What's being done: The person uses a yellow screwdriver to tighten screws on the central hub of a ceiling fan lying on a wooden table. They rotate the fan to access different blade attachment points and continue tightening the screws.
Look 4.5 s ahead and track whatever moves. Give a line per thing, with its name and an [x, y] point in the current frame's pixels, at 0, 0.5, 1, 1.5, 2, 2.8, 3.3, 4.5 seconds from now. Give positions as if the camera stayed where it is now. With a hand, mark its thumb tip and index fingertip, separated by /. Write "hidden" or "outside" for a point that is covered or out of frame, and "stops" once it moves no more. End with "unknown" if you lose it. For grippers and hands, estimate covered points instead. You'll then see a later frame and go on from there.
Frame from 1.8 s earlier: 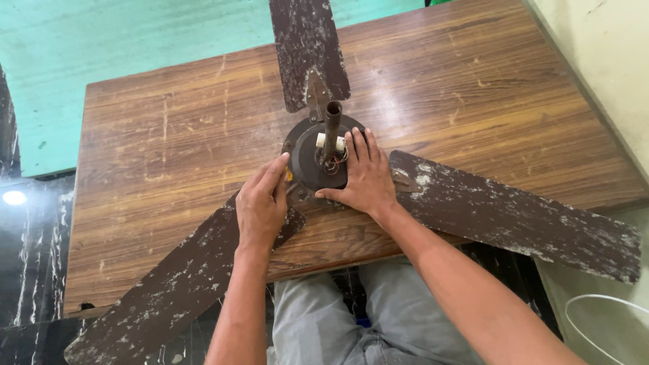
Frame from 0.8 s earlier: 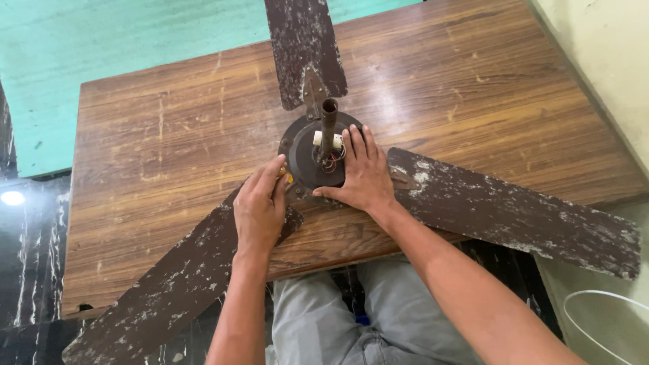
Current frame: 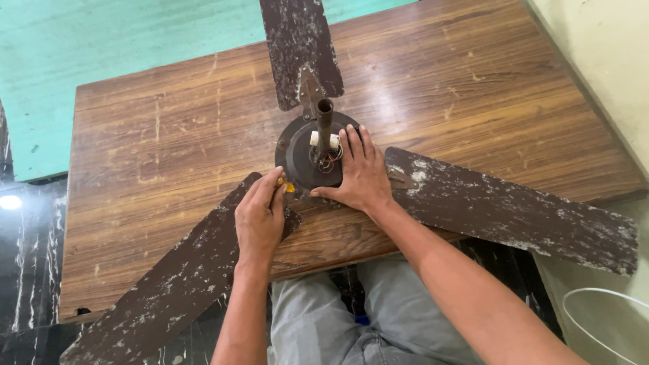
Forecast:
left hand: [282, 186]/[279, 166] [288, 184]/[288, 167] [296, 188]/[291, 176] [303, 186]/[296, 175] [301, 186]/[292, 176] [296, 189]/[295, 173] stops

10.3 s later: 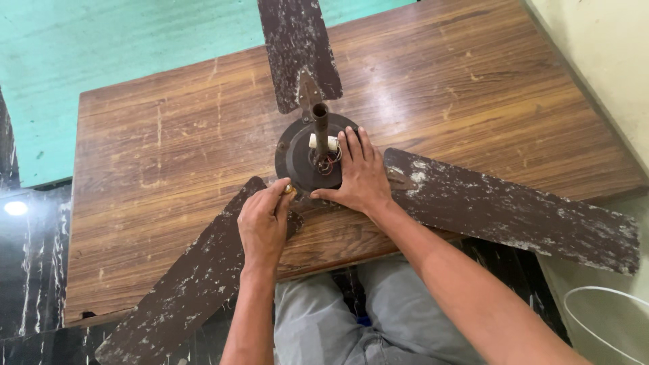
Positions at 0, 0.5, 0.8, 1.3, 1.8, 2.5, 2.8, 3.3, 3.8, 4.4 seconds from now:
left hand: [290, 193]/[285, 179] [294, 191]/[285, 182] [291, 192]/[285, 171] [290, 193]/[291, 174] [294, 191]/[288, 177] [288, 196]/[292, 173] [291, 194]/[290, 176] [296, 194]/[287, 183] [293, 186]/[290, 167] [293, 189]/[284, 176]

